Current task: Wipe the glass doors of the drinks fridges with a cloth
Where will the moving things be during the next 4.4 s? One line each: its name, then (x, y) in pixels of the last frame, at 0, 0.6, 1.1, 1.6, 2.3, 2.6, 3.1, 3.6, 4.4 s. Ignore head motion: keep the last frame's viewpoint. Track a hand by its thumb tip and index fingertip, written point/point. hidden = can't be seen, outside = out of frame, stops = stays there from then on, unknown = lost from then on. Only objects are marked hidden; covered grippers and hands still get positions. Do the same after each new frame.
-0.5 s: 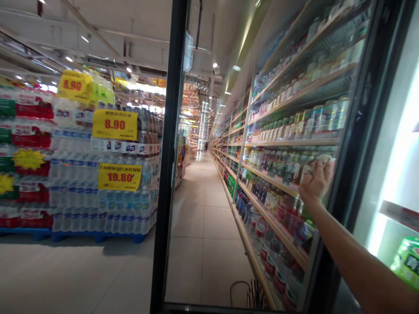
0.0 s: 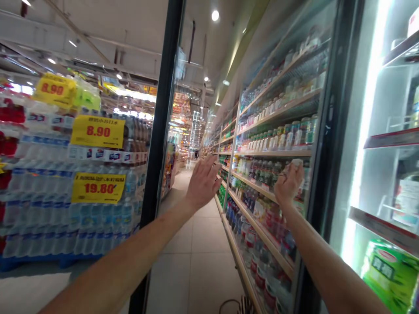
small grey-white cloth: (296, 165) (274, 159) (237, 155) (212, 150) (188, 187) (172, 212) (193, 214) (222, 204) (241, 174)
left hand: (220, 177)/(221, 168) (206, 172)/(205, 156) (202, 174)/(202, 157) (174, 171)/(176, 151) (158, 205)/(165, 185) (154, 215)/(159, 194) (167, 227)/(175, 206) (180, 224)/(186, 203) (200, 207)/(204, 187)
right hand: (276, 177)/(280, 162) (266, 174)/(267, 159) (241, 176)/(236, 162) (216, 168)/(207, 156) (197, 201)/(185, 191) (182, 227)/(168, 218) (203, 229)/(190, 220) (226, 220)/(217, 209) (238, 195)/(235, 180)

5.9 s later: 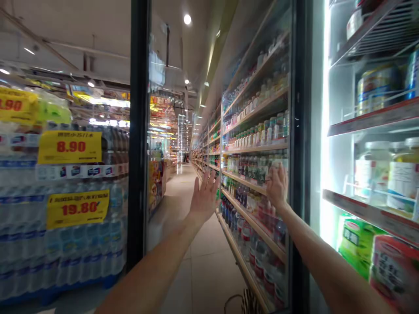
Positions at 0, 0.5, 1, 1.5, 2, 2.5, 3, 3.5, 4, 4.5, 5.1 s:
small grey-white cloth: (276, 167) (281, 182) (283, 207) (275, 217) (239, 212) (220, 219) (207, 218) (207, 201) (210, 192) (222, 178) (218, 179)
black-framed glass fridge door: (219, 153) (220, 154) (220, 154) (220, 155) (218, 155) (219, 158) (217, 159) (218, 155) (217, 154) (216, 153) (212, 159)
left hand: (220, 198)/(220, 177) (220, 203)/(219, 183) (215, 222)/(217, 203) (210, 231)/(213, 211) (196, 244)/(198, 224) (179, 247)/(180, 226) (170, 248)/(167, 225) (170, 250)/(166, 226) (176, 238)/(173, 214) (189, 218)/(186, 194) (190, 216)/(185, 195)
right hand: (268, 181)/(268, 167) (271, 192)/(273, 178) (271, 217)/(276, 204) (264, 230)/(268, 216) (235, 228)/(234, 214) (219, 236)/(214, 221) (206, 235)/(200, 221) (206, 221)/(201, 208) (211, 213)/(204, 200) (220, 202)/(215, 188) (219, 197)/(214, 183)

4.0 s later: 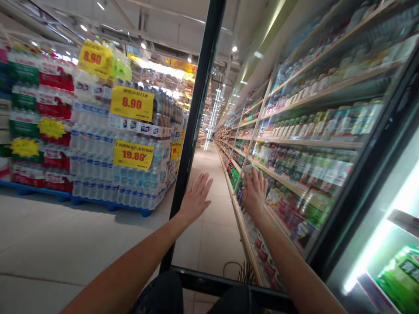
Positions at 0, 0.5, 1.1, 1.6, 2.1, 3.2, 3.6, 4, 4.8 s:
small grey-white cloth: (249, 172) (266, 161) (261, 161) (271, 166) (265, 169) (217, 136) (200, 125) (238, 115) (331, 89)
black-framed glass fridge door: (268, 135) (268, 133) (262, 139) (264, 136) (267, 137) (253, 126) (220, 120) (245, 124) (267, 138)
left hand: (210, 200)/(212, 180) (224, 188)/(227, 166) (226, 187)/(227, 167) (245, 166)/(247, 146) (245, 165)/(247, 147) (203, 142)/(199, 125) (201, 136)/(199, 116) (209, 131)/(211, 112) (242, 103)/(239, 82)
right hand: (245, 191)/(242, 177) (257, 183)/(255, 169) (257, 179)/(255, 164) (272, 182)/(271, 167) (268, 183)/(266, 169) (222, 155)/(214, 142) (198, 144)/(185, 131) unknown

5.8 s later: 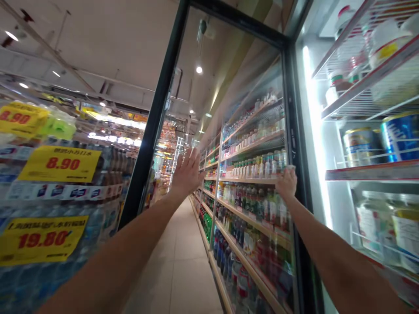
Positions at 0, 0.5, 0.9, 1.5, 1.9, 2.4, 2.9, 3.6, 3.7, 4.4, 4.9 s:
small grey-white cloth: (289, 170) (251, 152) (172, 165) (191, 139) (160, 165) (167, 175) (179, 183) (215, 176) (201, 212) (222, 199) (223, 206)
black-framed glass fridge door: (221, 192) (223, 197) (220, 197) (214, 200) (213, 197) (215, 196) (217, 194) (216, 196) (215, 195) (216, 194) (216, 191)
left hand: (204, 170)/(200, 154) (189, 175)/(186, 158) (166, 171)/(166, 151) (149, 174)/(150, 154) (149, 176)/(148, 156) (156, 173)/(155, 154) (163, 174)/(166, 156) (185, 197)/(184, 178) (185, 200)/(184, 181) (188, 216)/(190, 196) (192, 229)/(197, 211)
right hand: (277, 173)/(276, 164) (242, 163)/(242, 150) (183, 175)/(171, 165) (189, 154)/(184, 142) (171, 175)/(160, 166) (181, 184)/(167, 177) (192, 196)/(178, 190) (218, 195)/(208, 183) (210, 223)/(198, 216) (228, 219)/(217, 208) (228, 224)/(217, 214)

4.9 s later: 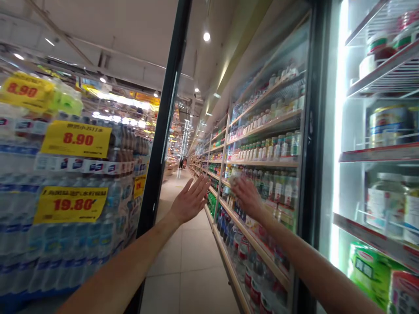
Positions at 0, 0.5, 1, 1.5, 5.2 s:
small grey-white cloth: (234, 181) (240, 180) (214, 151) (193, 150) hidden
black-framed glass fridge door: (229, 167) (230, 169) (235, 172) (238, 167) outside
left hand: (206, 199)/(211, 184) (201, 212)/(208, 196) (183, 189)/(187, 171) (161, 186)/(165, 167) unknown
right hand: (238, 198)/(229, 189) (242, 198)/(232, 188) (214, 170)/(208, 157) (195, 174)/(185, 161) unknown

